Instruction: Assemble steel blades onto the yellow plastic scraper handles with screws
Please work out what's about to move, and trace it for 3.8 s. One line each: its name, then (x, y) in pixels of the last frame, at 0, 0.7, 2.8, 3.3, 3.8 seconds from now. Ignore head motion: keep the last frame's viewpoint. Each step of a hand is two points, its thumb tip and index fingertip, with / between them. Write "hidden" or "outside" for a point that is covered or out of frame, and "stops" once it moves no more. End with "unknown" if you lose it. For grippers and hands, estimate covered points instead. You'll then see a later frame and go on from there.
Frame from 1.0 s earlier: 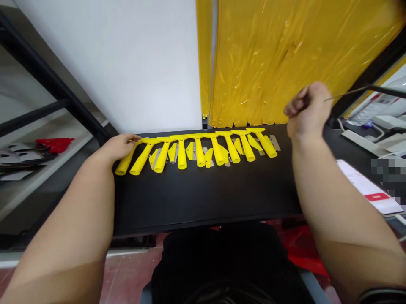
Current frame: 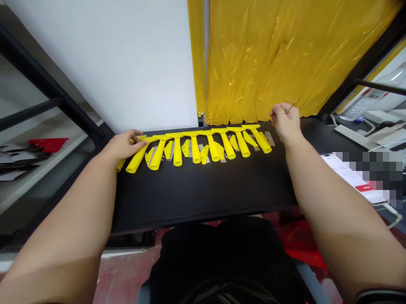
small screwdriver: (285, 112) (284, 113) (335, 156) (331, 156) (335, 153)
right hand: (271, 102)/(272, 116) (270, 103)/(272, 116) (345, 155)/(342, 156) (343, 154)/(336, 156) (344, 153)/(337, 156)

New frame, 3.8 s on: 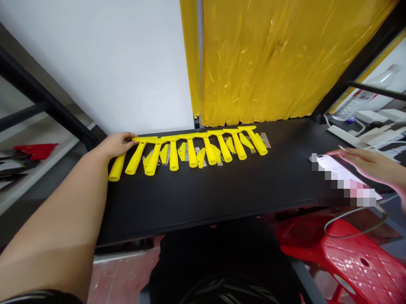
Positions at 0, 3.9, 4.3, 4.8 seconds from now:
yellow plastic scraper: (118, 165) (124, 136) (230, 154) (298, 131)
small screwdriver: (329, 154) (286, 117) (233, 153) (284, 122)
left hand: (136, 142)/(135, 138) (130, 129)/(122, 119) (224, 141)/(210, 129) (209, 147)/(208, 133)
right hand: (336, 154)/(330, 156) (271, 120)/(272, 125) (216, 165)/(222, 152) (272, 133)/(274, 133)

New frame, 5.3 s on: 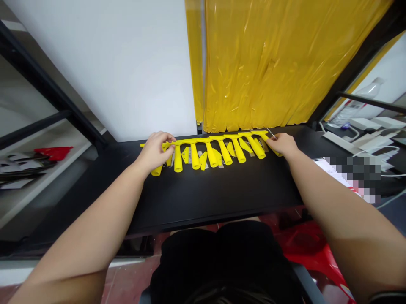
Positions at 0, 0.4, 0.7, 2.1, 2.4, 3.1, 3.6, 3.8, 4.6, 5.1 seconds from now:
yellow plastic scraper handle: (255, 145) (255, 145) (252, 142) (199, 177) (197, 198) (195, 198) stops
small screwdriver: (273, 134) (272, 133) hidden hidden (289, 141) hidden hidden hidden hidden (282, 148)
left hand: (173, 148)/(173, 144) (172, 149)/(173, 145) (173, 150)/(173, 147) (209, 173)/(208, 174) (208, 194)/(208, 192) (205, 196)/(208, 193) stops
right hand: (266, 142)/(269, 143) (264, 137)/(268, 137) (249, 147)/(255, 143) unknown

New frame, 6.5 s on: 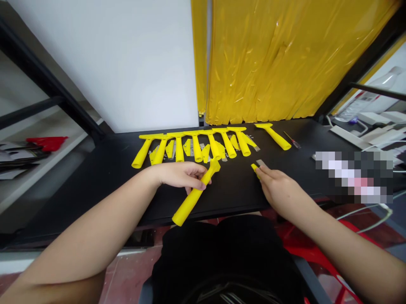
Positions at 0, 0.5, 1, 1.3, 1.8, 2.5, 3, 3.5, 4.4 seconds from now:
yellow plastic scraper handle: (197, 192) (193, 189) (194, 182) (194, 177) (192, 174) (191, 170) stops
steel blade: (261, 165) (233, 168) (240, 169) (244, 171) (244, 171) (245, 171) (262, 184) (245, 171) (217, 150)
yellow plastic clamp plate: (255, 168) (231, 178) (237, 179) (234, 187) (249, 189) (273, 169) (273, 169) (273, 169) hidden
left hand: (206, 190)/(211, 187) (199, 189)/(208, 185) (199, 183)/(204, 179) (198, 176)/(208, 171) (196, 170)/(203, 165) (206, 161)/(203, 166) (205, 163)/(205, 165) (206, 163)/(207, 161) (206, 159)/(204, 159)
right hand: (262, 179)/(255, 170) (239, 185)/(228, 174) (249, 188)/(244, 180) (244, 205)/(239, 196) (265, 195)/(264, 195) (264, 192)/(257, 177) (277, 208)/(273, 197) unknown

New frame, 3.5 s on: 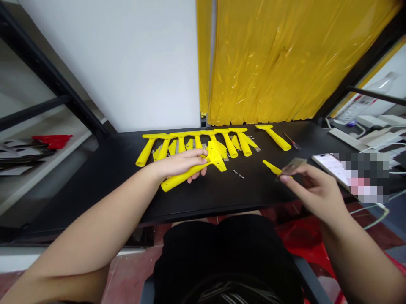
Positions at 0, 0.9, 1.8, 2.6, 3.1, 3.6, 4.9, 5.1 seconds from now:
yellow plastic scraper handle: (192, 171) (192, 168) (192, 168) (192, 168) (192, 169) (197, 161) (203, 160) (203, 161)
steel blade: (246, 170) (220, 149) (225, 147) (220, 146) (217, 153) (222, 152) (223, 157) (222, 158)
left hand: (209, 161)/(209, 160) (208, 158)/(206, 158) (208, 159)/(206, 159) (208, 158)/(207, 158) (210, 161)/(209, 161) (210, 163)/(212, 146) (209, 166)/(224, 164) (209, 167)/(223, 165)

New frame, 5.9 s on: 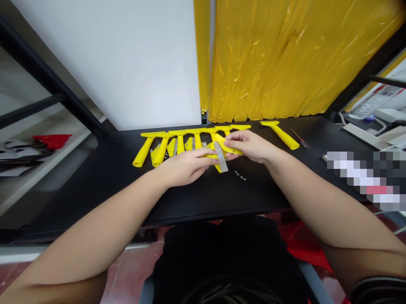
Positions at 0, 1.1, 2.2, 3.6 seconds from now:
steel blade: (221, 157) (227, 169) (228, 156) (228, 161)
yellow plastic clamp plate: (228, 145) (223, 157) (222, 157) (224, 161)
right hand: (219, 147)/(225, 146) (218, 157)/(223, 154) (219, 159)/(226, 156) (238, 173)/(241, 173)

